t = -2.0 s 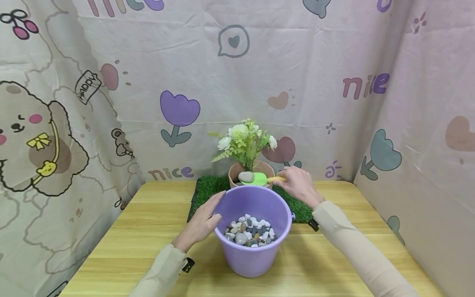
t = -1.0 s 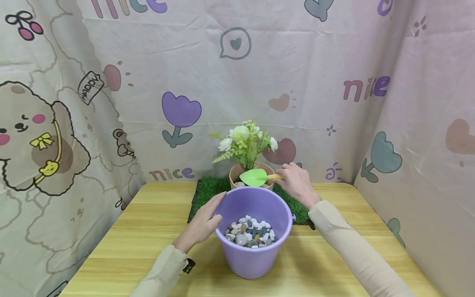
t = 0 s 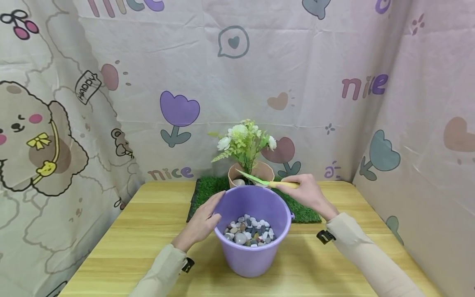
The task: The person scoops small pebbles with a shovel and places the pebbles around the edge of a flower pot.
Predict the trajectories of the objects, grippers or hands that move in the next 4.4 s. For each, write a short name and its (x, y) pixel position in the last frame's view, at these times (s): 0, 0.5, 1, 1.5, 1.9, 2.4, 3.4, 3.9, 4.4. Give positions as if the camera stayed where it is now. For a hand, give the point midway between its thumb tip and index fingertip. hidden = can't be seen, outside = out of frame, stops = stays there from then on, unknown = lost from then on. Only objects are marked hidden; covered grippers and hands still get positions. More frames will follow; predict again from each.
green shovel with yellow handle: (268, 183) (271, 206) (269, 230) (265, 227) (264, 221) (261, 218) (258, 220) (257, 217) (260, 208)
round pale gray pebble: (240, 238) (240, 238) (240, 238) (242, 233) (243, 225) (240, 221) (241, 220) (243, 214) (239, 207)
right hand: (274, 187) (276, 208) (270, 232) (267, 225) (266, 219) (262, 217) (259, 221) (263, 218) (264, 211)

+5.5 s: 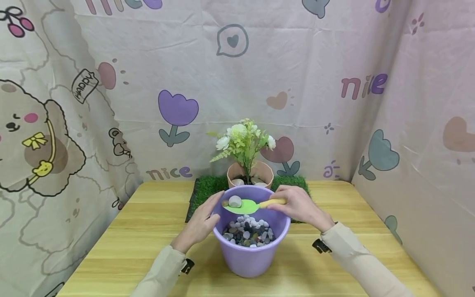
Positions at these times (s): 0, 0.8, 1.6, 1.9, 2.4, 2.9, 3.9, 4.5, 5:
green shovel with yellow handle: (258, 205) (261, 205) (275, 190) (277, 184) (277, 181) (275, 178) (270, 185) (270, 189) (267, 217)
round pale gray pebble: (235, 201) (237, 200) (255, 182) (258, 176) (261, 172) (263, 171) (262, 179) stops
right hand: (263, 207) (267, 206) (282, 193) (282, 187) (280, 182) (278, 180) (274, 189) (277, 196) (274, 216)

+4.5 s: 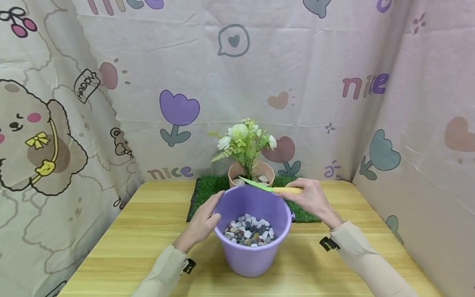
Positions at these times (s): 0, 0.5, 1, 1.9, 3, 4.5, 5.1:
green shovel with yellow handle: (271, 189) (268, 216) (271, 232) (267, 228) (269, 229) (263, 220) (257, 219)
scoop of small white and tan pebbles: hidden hidden hidden hidden hidden (244, 230) (233, 226)
right hand: (278, 196) (275, 216) (274, 229) (269, 229) (272, 227) (265, 218) (259, 221)

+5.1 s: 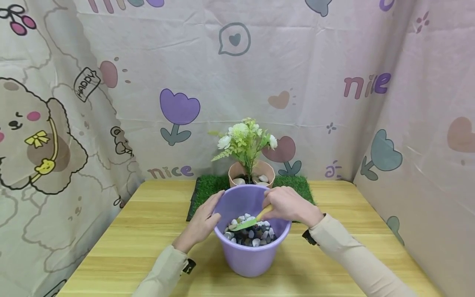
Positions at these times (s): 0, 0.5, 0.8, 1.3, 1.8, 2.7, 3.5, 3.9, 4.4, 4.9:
green shovel with yellow handle: (257, 219) (254, 217) (256, 213) (260, 202) (261, 202) (262, 199) (274, 189) (279, 184) stops
scoop of small white and tan pebbles: (233, 226) (233, 221) (234, 217) (232, 203) (233, 202) (234, 197) (246, 183) (254, 178) (257, 179) (261, 184)
right hand: (259, 221) (256, 218) (258, 214) (264, 202) (268, 201) (269, 200) (282, 190) (286, 185) stops

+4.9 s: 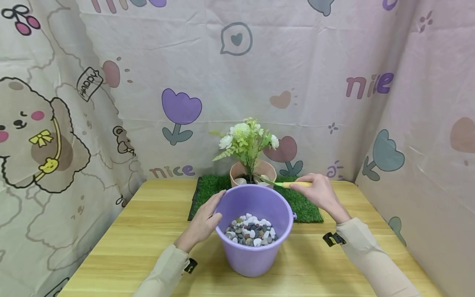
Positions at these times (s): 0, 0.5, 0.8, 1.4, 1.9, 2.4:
green shovel with yellow handle: (284, 184) (284, 184) (290, 185) (304, 193) (311, 205) (310, 215)
right hand: (288, 186) (289, 186) (293, 189) (310, 196) (313, 210) (314, 222)

